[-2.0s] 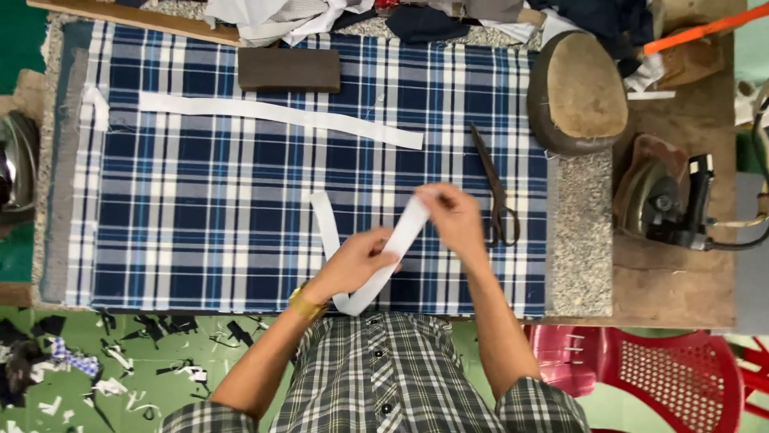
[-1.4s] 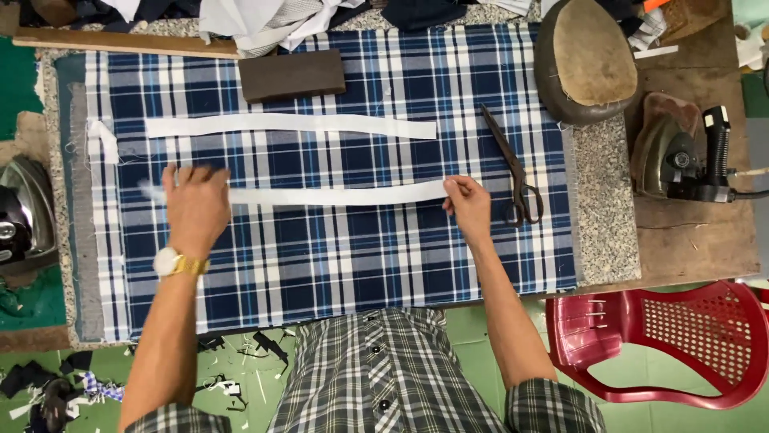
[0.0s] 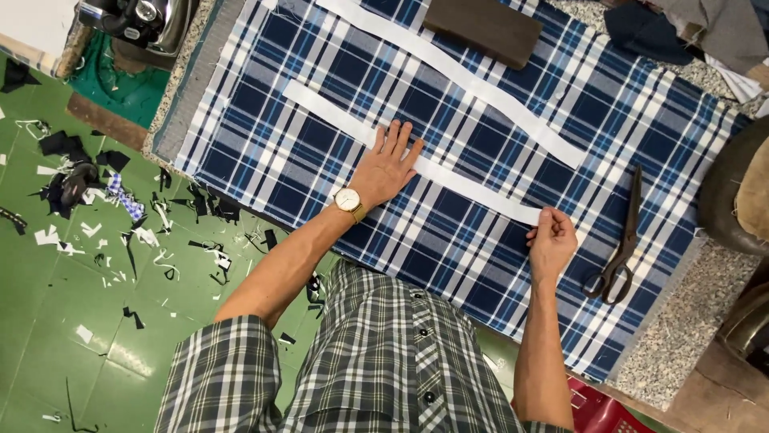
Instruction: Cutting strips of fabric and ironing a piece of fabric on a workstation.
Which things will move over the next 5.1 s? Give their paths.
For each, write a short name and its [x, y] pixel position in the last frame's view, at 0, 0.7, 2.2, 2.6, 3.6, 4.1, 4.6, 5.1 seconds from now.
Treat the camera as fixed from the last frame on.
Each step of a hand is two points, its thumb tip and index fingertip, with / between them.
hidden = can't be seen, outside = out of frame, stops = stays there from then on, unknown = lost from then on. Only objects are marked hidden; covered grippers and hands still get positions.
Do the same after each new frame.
left hand: [416, 170]/[423, 141] [416, 170]/[422, 140] [416, 170]/[422, 142] [416, 171]/[423, 142] [412, 166]/[422, 141] [409, 164]/[422, 141] [410, 165]/[421, 141] [416, 194]/[417, 160]
right hand: [548, 211]/[545, 209] [547, 211]/[545, 210] [546, 210]/[545, 209] [546, 211]/[545, 209] [547, 210]/[545, 208] [546, 209]/[544, 208] [546, 210]/[545, 208] [580, 188]/[584, 186]

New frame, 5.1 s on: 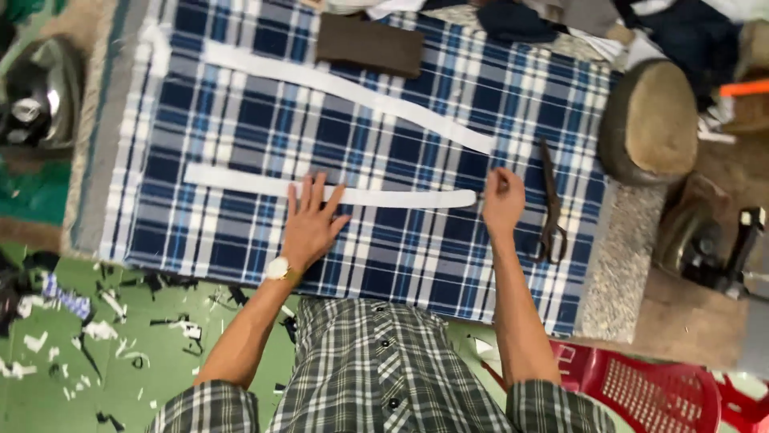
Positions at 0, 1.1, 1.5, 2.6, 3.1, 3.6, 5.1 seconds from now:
white fabric strip: [330, 194] [293, 180] stops
white fabric strip: [352, 91] [309, 196] [313, 219] [311, 217] [305, 217] [308, 213] [300, 192]
left hand: [351, 217]/[342, 185] [388, 215]/[396, 204] [392, 230]/[398, 219] [422, 250]/[423, 234] [413, 238]/[416, 229] [411, 235]/[415, 227] [425, 237]/[426, 244]
right hand: [496, 171]/[499, 168] [443, 249]/[447, 235] [425, 260]/[434, 239] [432, 253]/[436, 246] [438, 252]/[433, 237] [440, 243]/[432, 237] [430, 240]/[425, 246]

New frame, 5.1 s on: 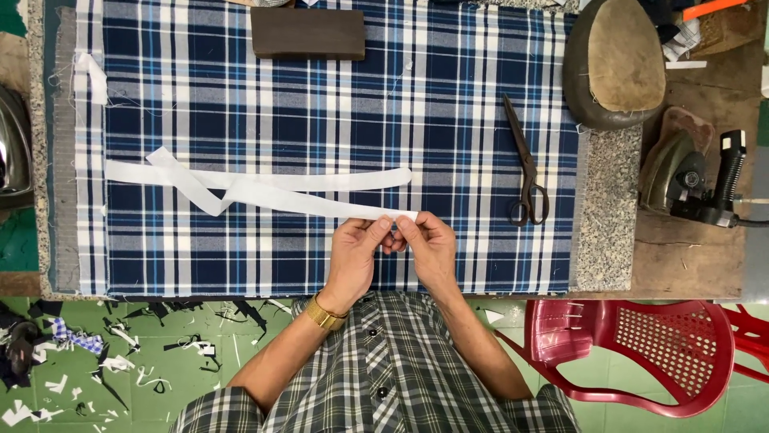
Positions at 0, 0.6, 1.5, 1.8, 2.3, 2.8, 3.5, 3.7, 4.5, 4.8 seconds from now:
white fabric strip: [258, 194] [257, 173] [224, 156] [225, 152] [215, 161] [214, 167] [213, 164] [213, 168] [211, 167] [211, 150]
large dark tailor's scissors: [527, 167] [527, 167] [447, 224] [408, 236] [402, 241] [402, 238] [401, 239] [401, 238] [402, 236] [411, 218]
left hand: [392, 217]/[395, 224] [370, 205]/[373, 209] [361, 186]/[364, 181] [350, 176]/[352, 175] [346, 177]/[348, 176] [344, 178]/[348, 177] [343, 179]/[345, 177] [343, 179]/[345, 177] [344, 174]/[345, 176] [348, 175]/[348, 180]
right hand: [401, 219]/[397, 226] [507, 199]/[512, 183] [451, 258]/[441, 231] [418, 285]/[410, 254] [411, 289]/[408, 255] [413, 288]/[410, 255] [412, 287]/[407, 256] [412, 286]/[406, 256] [404, 283]/[408, 247] [411, 267]/[415, 237]

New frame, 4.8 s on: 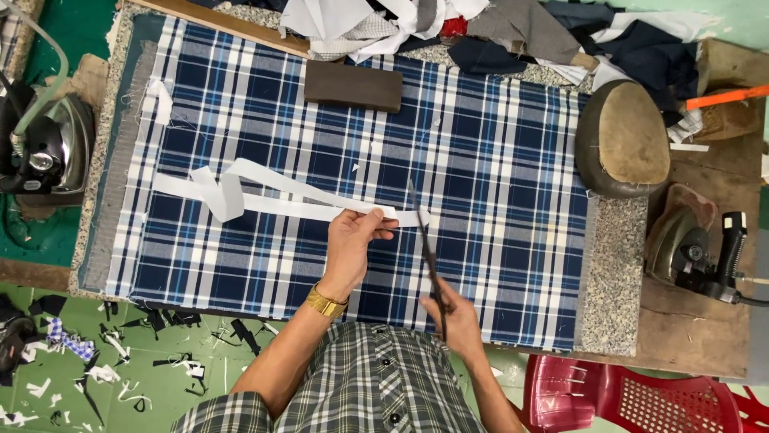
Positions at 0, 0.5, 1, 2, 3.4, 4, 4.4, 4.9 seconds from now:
white fabric strip: [290, 209] [290, 209] [290, 209] [309, 245] [355, 267] [385, 274] [412, 264] [418, 258]
white fabric strip: [264, 176] [344, 214] [343, 219] [347, 235] [373, 264] [397, 268] [406, 271] [413, 266]
large dark tailor's scissors: [429, 257] [522, 185] stops
left hand: [380, 211]/[378, 215] [385, 251]/[385, 230] [331, 225]/[334, 202] [332, 241]/[334, 235] [352, 283]/[351, 278] [365, 287]/[366, 284] [363, 287]/[366, 281] [362, 296]/[347, 302]
right hand: [425, 304]/[430, 276] [518, 220]/[530, 199] [479, 231]/[478, 225] [357, 260]/[357, 246] [366, 251]/[369, 236] [439, 223]/[423, 222] [486, 215]/[467, 220] [488, 214]/[470, 220]

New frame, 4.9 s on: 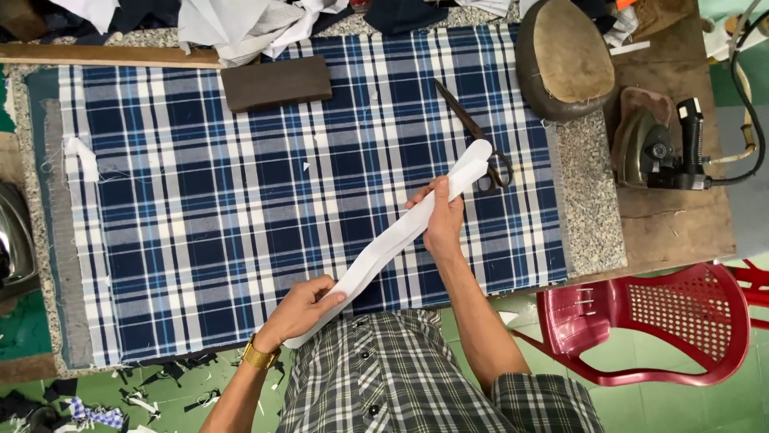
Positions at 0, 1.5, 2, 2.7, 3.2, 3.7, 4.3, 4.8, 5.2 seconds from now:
white fabric strip: [384, 242] [383, 237] [338, 215] [295, 175] [206, 17] outside outside outside outside
white fabric strip: [384, 250] [385, 240] [341, 220] [298, 179] [208, 21] outside outside outside outside
left hand: [344, 294]/[332, 304] [296, 292]/[295, 268] [255, 251]/[254, 231] [209, 198]/[210, 175] [104, 24]/outside outside outside outside [245, 57]/[235, 50]
right hand: [443, 177]/[428, 188] [481, 187]/[471, 183] [450, 181]/[445, 179] [428, 146]/[424, 148] outside/[368, 7] outside outside outside [295, 108]/[293, 88]

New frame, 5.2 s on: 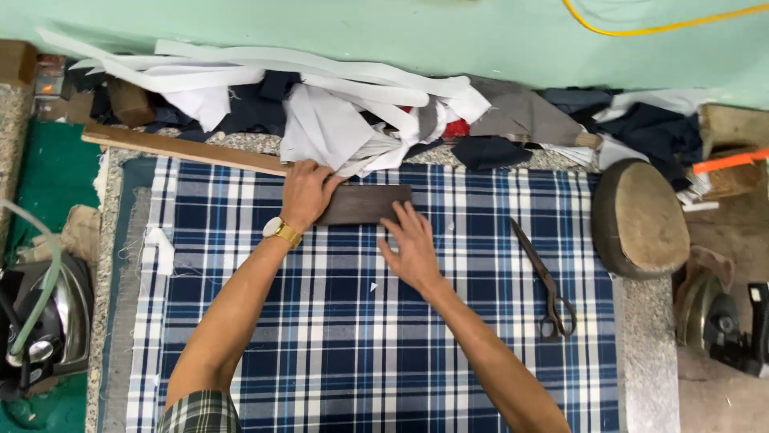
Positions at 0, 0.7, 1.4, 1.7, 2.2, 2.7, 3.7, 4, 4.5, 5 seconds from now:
grey striped fabric piece: [356, 161] [363, 189] [423, 350] [425, 360] [404, 330] [399, 324] [434, 342] [436, 356] [426, 342] [442, 314]
left hand: [339, 178]/[331, 169] [347, 188]/[335, 208] [407, 385]/[406, 384] [394, 368]/[401, 350] [342, 363]/[324, 348] [344, 352]/[341, 348] [415, 311]/[418, 308] [424, 336]/[425, 336] [410, 335]/[405, 345] [352, 313]/[354, 310]
right hand: [381, 240]/[382, 219] [427, 309]/[419, 301] [441, 324]/[423, 318] [453, 333]/[435, 327] [477, 344]/[484, 323] [424, 325]/[421, 305] [454, 319]/[452, 306] [454, 334]/[449, 328] [470, 332]/[463, 315] [542, 308]/[540, 293]

